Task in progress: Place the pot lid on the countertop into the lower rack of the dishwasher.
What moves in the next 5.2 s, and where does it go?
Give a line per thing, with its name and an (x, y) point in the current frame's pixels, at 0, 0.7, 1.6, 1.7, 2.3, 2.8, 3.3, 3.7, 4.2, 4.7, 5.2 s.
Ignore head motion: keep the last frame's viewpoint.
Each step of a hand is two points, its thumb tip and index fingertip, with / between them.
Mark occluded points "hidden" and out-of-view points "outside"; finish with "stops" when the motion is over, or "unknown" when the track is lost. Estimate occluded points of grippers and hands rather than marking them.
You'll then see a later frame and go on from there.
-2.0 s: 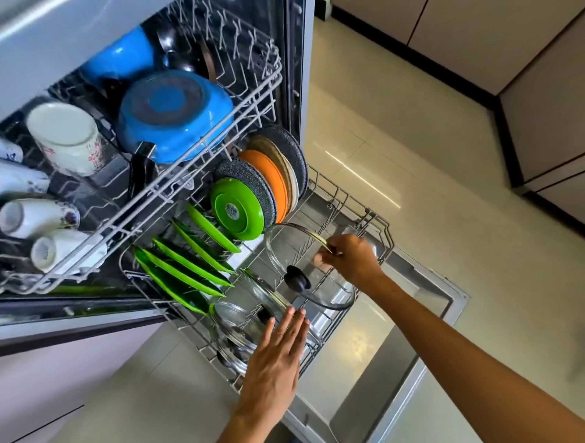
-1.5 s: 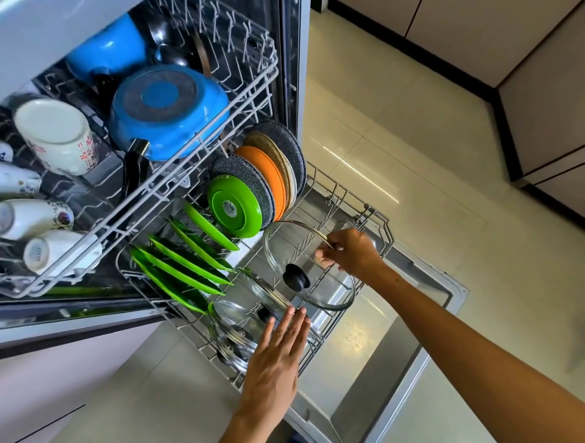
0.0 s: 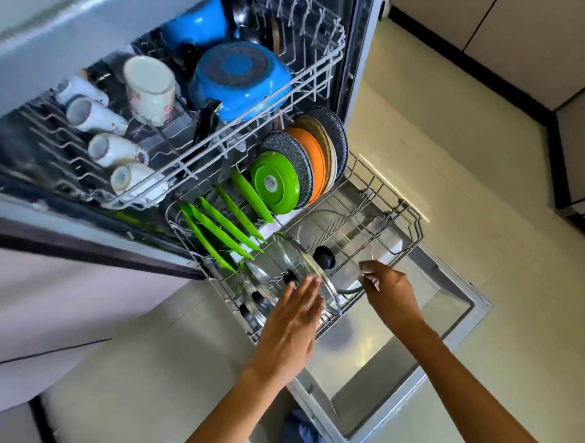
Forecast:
glass pot lid with black knob: (335, 253) hidden hidden hidden hidden hidden (322, 248) (322, 248) (322, 248) (322, 248) (325, 259)
stainless steel pot lid: hidden hidden hidden hidden hidden hidden hidden hidden (492, 287) (422, 206) (396, 205)

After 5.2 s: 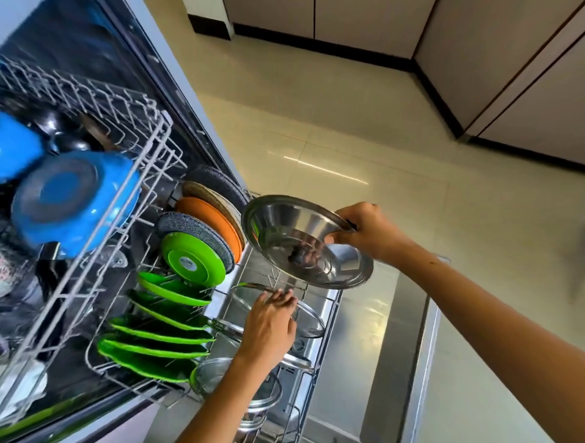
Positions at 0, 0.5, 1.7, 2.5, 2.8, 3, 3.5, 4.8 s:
glass pot lid with black knob: (279, 311) (278, 311) (280, 309) (154, 247) stops
stainless steel pot lid: (306, 243) (300, 253) (294, 260) (180, 210) stops
lower wire dishwasher rack: (224, 311) (224, 311) (224, 311) (224, 311) (239, 313) (243, 311) (209, 291) (148, 258)
left hand: (294, 310)/(298, 289) (290, 309)/(298, 280) (292, 301)/(298, 274) (338, 384)/(317, 341) (361, 390)/(330, 356) (362, 376)/(329, 348) (305, 352)/(281, 330) (197, 301)/(165, 276)
right hand: (327, 236)/(328, 229) (310, 242)/(315, 236) (313, 260)/(316, 238) (385, 355)/(346, 325) (357, 340)/(322, 324) (355, 339)/(326, 326) (307, 322)/(278, 307) (193, 272)/(164, 260)

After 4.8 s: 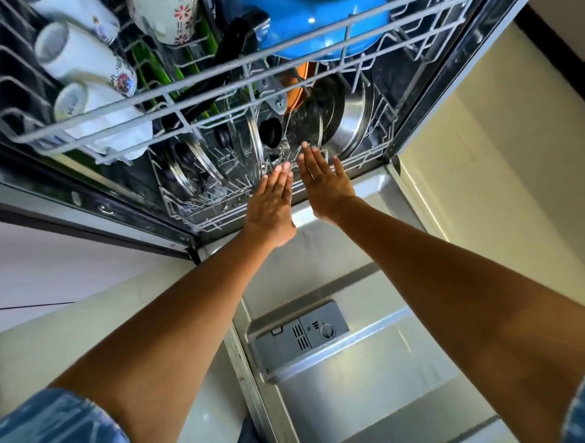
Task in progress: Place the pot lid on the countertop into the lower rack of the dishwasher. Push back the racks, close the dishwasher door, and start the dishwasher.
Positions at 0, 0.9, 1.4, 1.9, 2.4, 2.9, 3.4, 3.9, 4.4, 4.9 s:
stainless steel dishwasher door: (352, 329) (352, 329) (353, 325) (359, 334) (365, 347) (390, 367) (463, 382) (444, 321) (357, 150) (317, 91)
left hand: (291, 213)/(288, 164) outside outside outside outside outside unknown
right hand: (315, 183)/(301, 148) outside outside outside outside outside unknown

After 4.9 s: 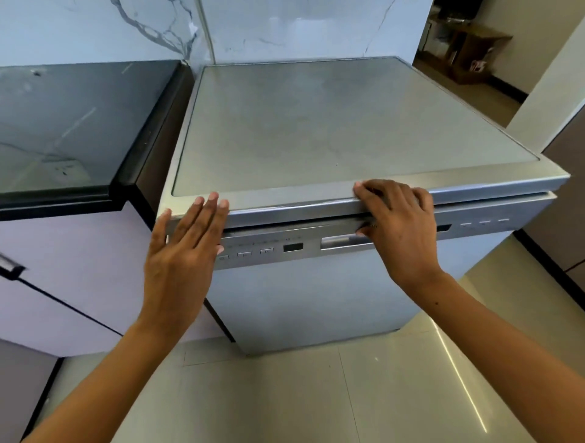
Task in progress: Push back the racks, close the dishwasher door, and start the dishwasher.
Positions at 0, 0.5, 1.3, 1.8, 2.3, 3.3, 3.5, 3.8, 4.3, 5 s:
left hand: (209, 243)/(218, 202) (213, 236)/(217, 203) (171, 244)/(181, 203) (177, 246)/(182, 204) (176, 245)/(182, 203) (177, 248)/(180, 202) (177, 247)/(181, 202) (176, 250)/(183, 204) outside/(61, 400) unknown
right hand: (367, 226)/(365, 184) (366, 217)/(365, 185) (266, 329)/(250, 276) (236, 291)/(221, 247) (247, 313)/(241, 266) (271, 356)/(274, 320) (271, 374)/(280, 345) (272, 385)/(279, 361) (227, 422)/(249, 395) unknown

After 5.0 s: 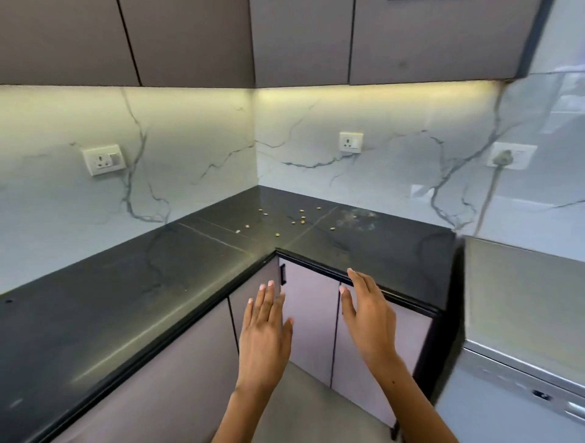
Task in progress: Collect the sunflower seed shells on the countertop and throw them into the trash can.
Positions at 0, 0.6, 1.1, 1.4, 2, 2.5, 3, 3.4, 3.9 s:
tan seed shell: (277, 235) (277, 235) (275, 233) (273, 232) (225, 232) (221, 239) (232, 238) (236, 230) (229, 231)
tan seed shell: (247, 227) (247, 227) (247, 227) (247, 227) (247, 227) (247, 227) (247, 227) (237, 237) (230, 238)
left hand: (290, 317)/(283, 296) (254, 249)/(251, 245) (259, 222)/(256, 230) (257, 217)/(257, 218) (219, 223)/(225, 219) (215, 231)/(222, 227) (227, 229)/(235, 227) (231, 222)/(239, 217) (224, 224)/(232, 217)
right hand: (345, 290)/(350, 273) (280, 238)/(282, 230) (274, 241)/(271, 230) (275, 235)/(272, 232) (241, 210)/(237, 211) (247, 242)/(242, 236) (255, 233)/(250, 226) (241, 211)/(237, 210) (249, 225)/(245, 224)

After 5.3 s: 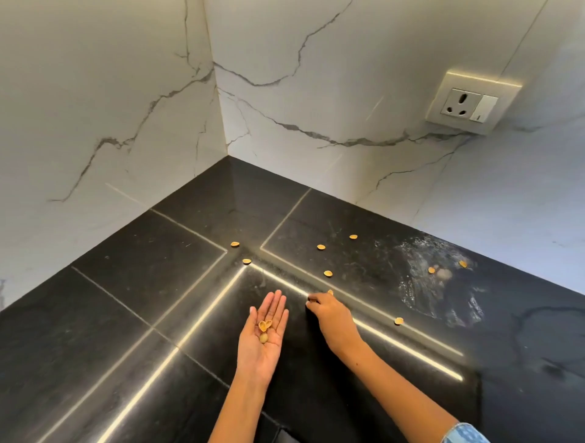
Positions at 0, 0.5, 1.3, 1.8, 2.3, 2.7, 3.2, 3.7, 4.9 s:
tan seed shell: (263, 338) (294, 320) hidden hidden hidden hidden hidden hidden hidden
tan seed shell: (330, 292) (300, 308) hidden hidden hidden hidden hidden hidden hidden
tan seed shell: (247, 261) (247, 261) (247, 261) (247, 261) (243, 263) (223, 291) hidden hidden hidden
tan seed shell: (235, 244) (235, 244) (235, 244) (235, 244) (235, 244) (235, 244) (233, 243) (233, 285) hidden
tan seed shell: (321, 247) (321, 247) (321, 247) (321, 247) (321, 247) (321, 247) (321, 247) (321, 247) (322, 272)
left hand: (257, 307)/(276, 296) (289, 291)/(308, 283) (290, 278)/(307, 269) (269, 278)/(284, 270) (213, 282)/(222, 270) (215, 277)/(227, 266) (203, 272)/(217, 260) (221, 270)/(237, 260) (321, 258)/(339, 249)
right hand: (314, 328)/(307, 313) (323, 286)/(316, 278) (333, 282)/(327, 268) (276, 280)/(274, 275) (248, 268)/(240, 264) (239, 270)/(231, 270) (244, 257)/(228, 245) (246, 262)/(239, 261) (336, 264)/(324, 253)

